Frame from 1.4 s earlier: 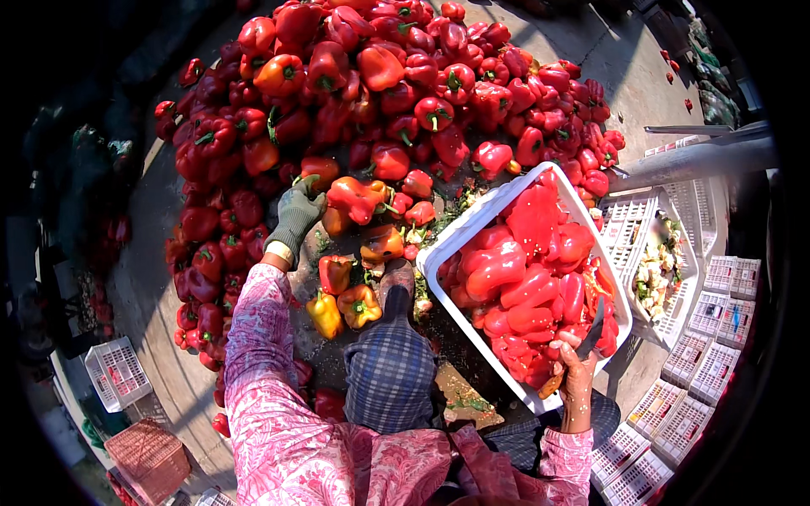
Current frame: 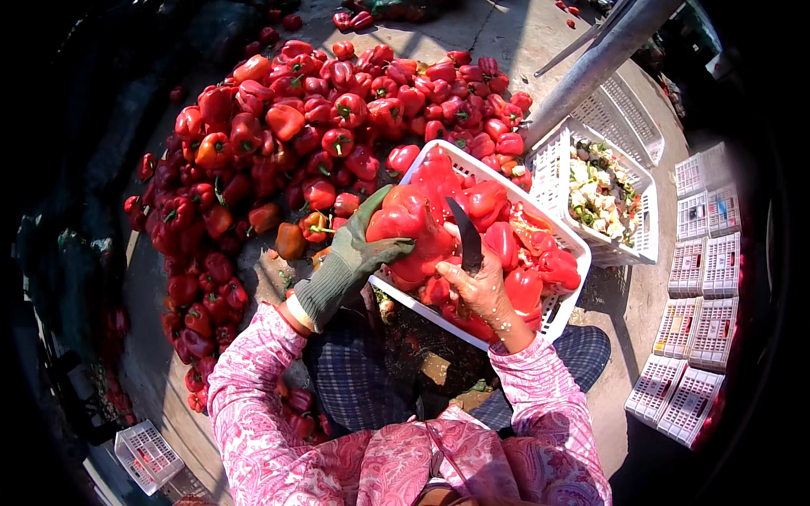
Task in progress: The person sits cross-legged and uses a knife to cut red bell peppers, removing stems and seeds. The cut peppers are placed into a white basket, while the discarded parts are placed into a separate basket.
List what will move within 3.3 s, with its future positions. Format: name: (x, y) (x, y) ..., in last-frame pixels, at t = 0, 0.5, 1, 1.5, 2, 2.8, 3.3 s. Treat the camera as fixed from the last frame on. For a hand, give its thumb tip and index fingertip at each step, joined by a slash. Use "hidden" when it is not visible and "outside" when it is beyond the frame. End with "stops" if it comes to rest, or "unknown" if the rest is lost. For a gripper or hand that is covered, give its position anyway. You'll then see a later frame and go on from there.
curved knife with wooden handle: (470, 250) (508, 278) (500, 293) (538, 306) (532, 274) (538, 275) hidden
large red bell pepper: (405, 228) (479, 250) (471, 254) (440, 219) (490, 262) stops
left hand: (407, 244)/(392, 195) (482, 272)/(468, 223) (463, 246)/(466, 237) (443, 214)/(441, 202) (489, 254)/(478, 247) (486, 252)/(478, 232) (464, 239)/(475, 245)
right hand: (447, 265)/(453, 228) (504, 289)/(514, 270) (499, 306)/(504, 303) (522, 316)/(515, 310) (508, 282)/(514, 255) (526, 264)/(521, 264) (490, 299)/(498, 275)

